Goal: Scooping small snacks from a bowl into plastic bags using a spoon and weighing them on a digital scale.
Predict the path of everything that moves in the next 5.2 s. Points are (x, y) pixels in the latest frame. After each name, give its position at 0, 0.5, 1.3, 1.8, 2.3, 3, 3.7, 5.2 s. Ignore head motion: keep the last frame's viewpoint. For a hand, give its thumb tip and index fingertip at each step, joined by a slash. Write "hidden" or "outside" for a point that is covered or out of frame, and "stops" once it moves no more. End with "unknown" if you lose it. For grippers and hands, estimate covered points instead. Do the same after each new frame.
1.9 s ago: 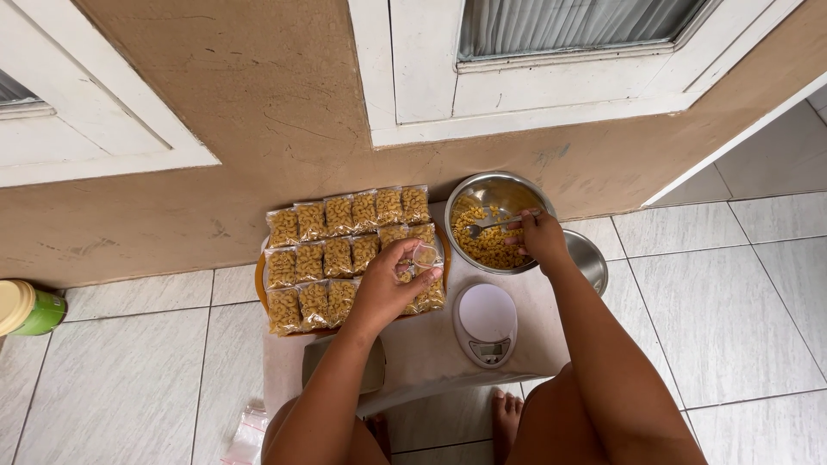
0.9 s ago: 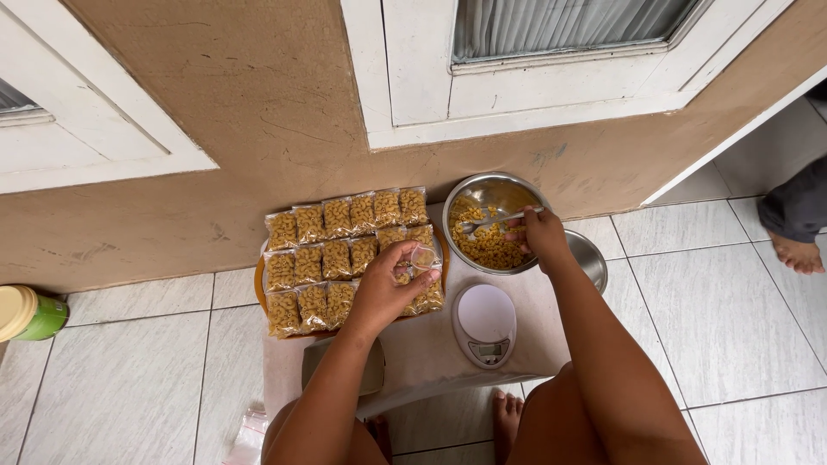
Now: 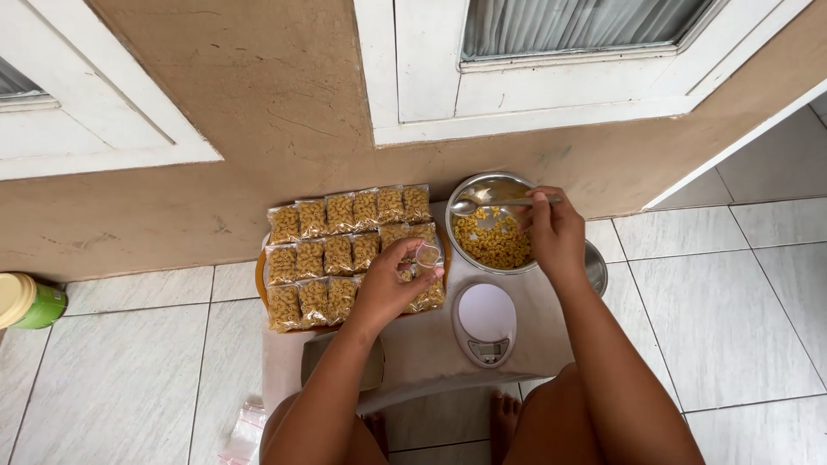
metal spoon: (501, 203) (492, 227) (493, 226) (494, 228) (508, 212) (498, 208) (496, 225) (485, 222)
right hand: (544, 197)/(526, 197) (517, 215)/(507, 221) (521, 215)/(512, 220) (526, 214)/(515, 219) (545, 198)/(530, 203) (530, 201)/(517, 204) (523, 216)/(514, 220) (530, 215)/(511, 217)

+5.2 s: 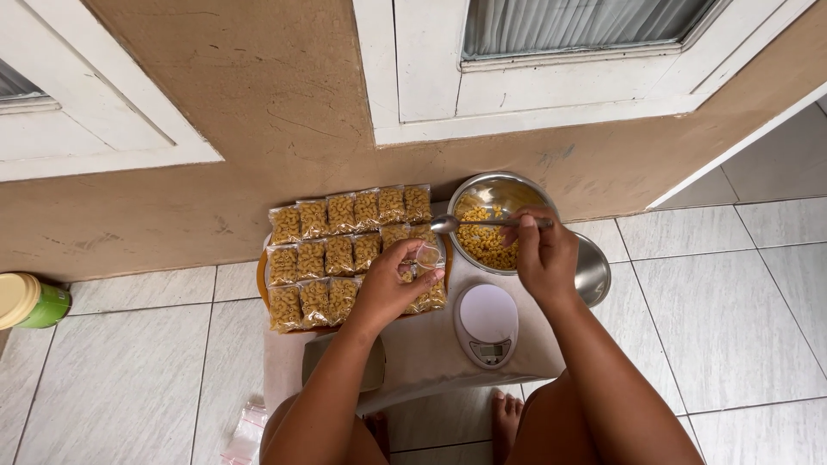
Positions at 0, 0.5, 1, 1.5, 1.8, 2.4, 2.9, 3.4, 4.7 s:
metal spoon: (486, 222) (498, 223) (494, 224) (500, 224) (502, 223) (480, 229) (502, 218) (496, 224) (512, 227)
right hand: (531, 215)/(512, 217) (513, 212)/(512, 218) (524, 214)/(513, 218) (534, 215)/(520, 220) (539, 212)/(525, 217) (526, 215)/(509, 221) (526, 207)/(518, 213) (525, 215)/(513, 219) (547, 213)/(534, 220)

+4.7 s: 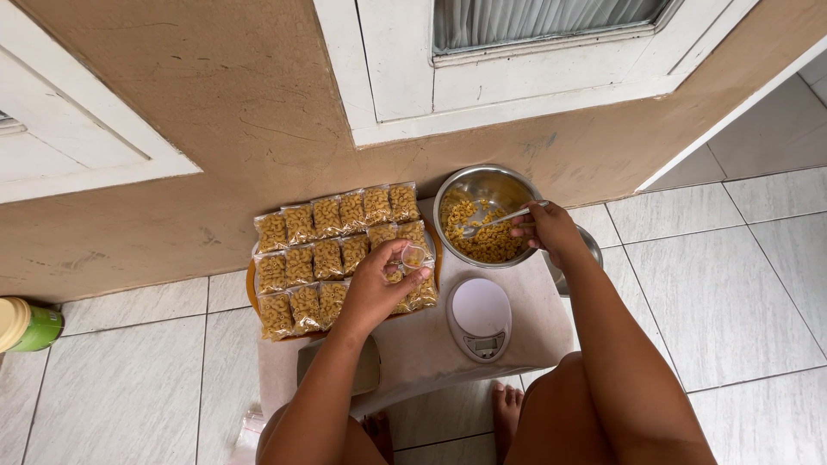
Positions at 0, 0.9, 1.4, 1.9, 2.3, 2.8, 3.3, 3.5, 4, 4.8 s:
metal spoon: (499, 220) (484, 199) (486, 220) (487, 218) (492, 210) (464, 227) (491, 212) (482, 221) (481, 219) (495, 208)
right hand: (532, 203)/(520, 211) (527, 190)/(511, 191) (503, 210)/(500, 214) (518, 207)/(507, 210) (526, 197)/(514, 202) (507, 212)/(491, 219) (513, 201)/(506, 207) (500, 209)/(495, 216) (512, 206)/(501, 211) (530, 195)/(518, 201)

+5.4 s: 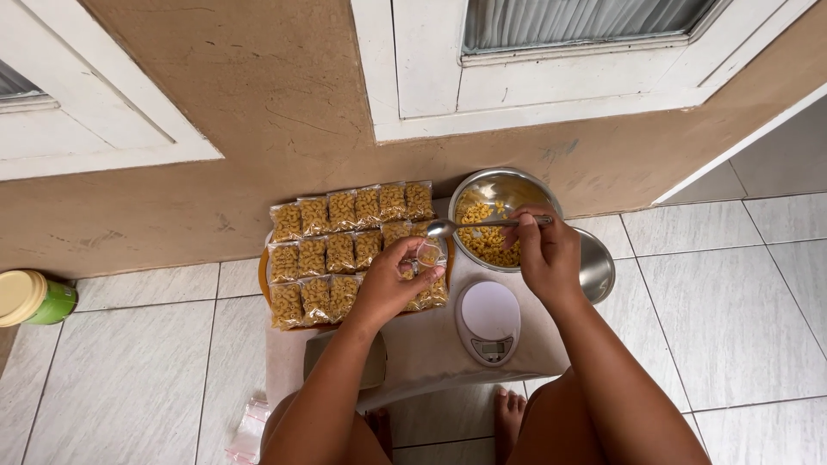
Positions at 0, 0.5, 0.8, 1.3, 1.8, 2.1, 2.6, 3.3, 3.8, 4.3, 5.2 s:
metal spoon: (483, 225) (500, 221) (494, 225) (498, 226) (504, 222) (498, 225) (502, 220) (481, 232) (506, 215) (498, 225) (503, 226)

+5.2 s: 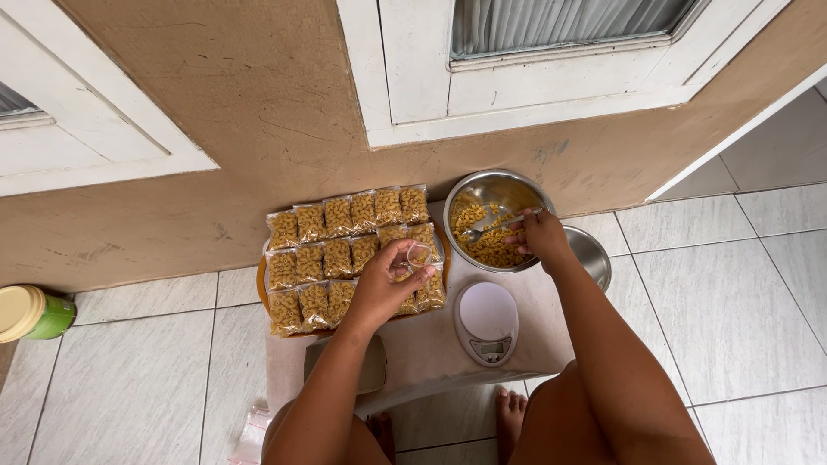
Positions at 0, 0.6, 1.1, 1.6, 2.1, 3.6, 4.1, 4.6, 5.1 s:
metal spoon: (498, 226) (502, 211) (500, 213) (510, 235) (501, 228) (493, 227) (493, 224) (495, 224) (510, 208)
right hand: (530, 212)/(518, 217) (549, 195)/(526, 200) (541, 211)/(525, 209) (542, 224)/(535, 228) (521, 217)/(516, 227) (524, 216)/(515, 220) (518, 219)/(509, 221) (525, 214)/(514, 219) (551, 196)/(534, 200)

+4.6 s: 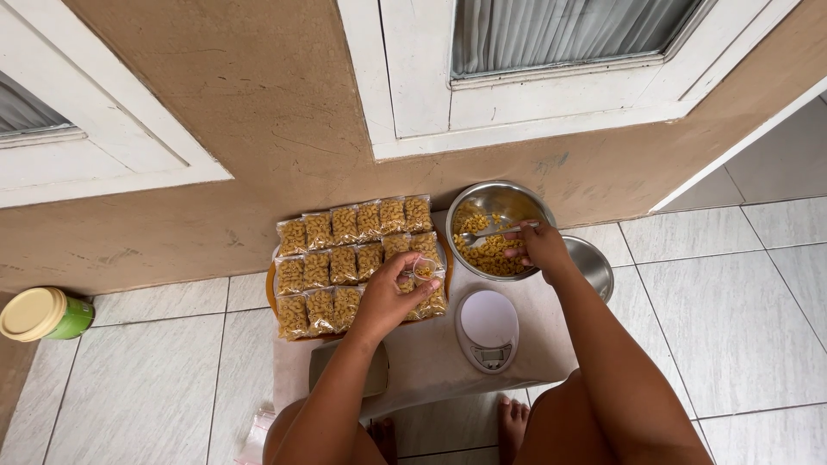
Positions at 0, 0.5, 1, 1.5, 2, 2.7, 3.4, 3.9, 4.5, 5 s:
metal spoon: (496, 234) (510, 218) (502, 235) (516, 218) (495, 248) (486, 243) stops
small clear zip bag: (416, 274) (424, 269) (430, 263) (422, 257) (407, 271) (460, 288) (474, 297) (479, 296) (479, 304) (478, 309)
left hand: (437, 283)/(422, 256) (443, 280)/(428, 252) (448, 274)/(434, 248) (438, 263)/(432, 242) (429, 279)/(414, 255) (483, 310)/(455, 274) (490, 323)/(480, 295) (484, 314)/(482, 298) (484, 320)/(477, 291) (483, 329)/(480, 308)
right hand: (525, 225)/(515, 228) (549, 207)/(533, 210) (549, 228)/(529, 230) (562, 222)/(546, 217) (514, 265)/(506, 256) (474, 305)/(471, 293) (483, 306)/(483, 278) (485, 309)/(485, 271) (489, 293)/(486, 272) (484, 300)/(481, 276)

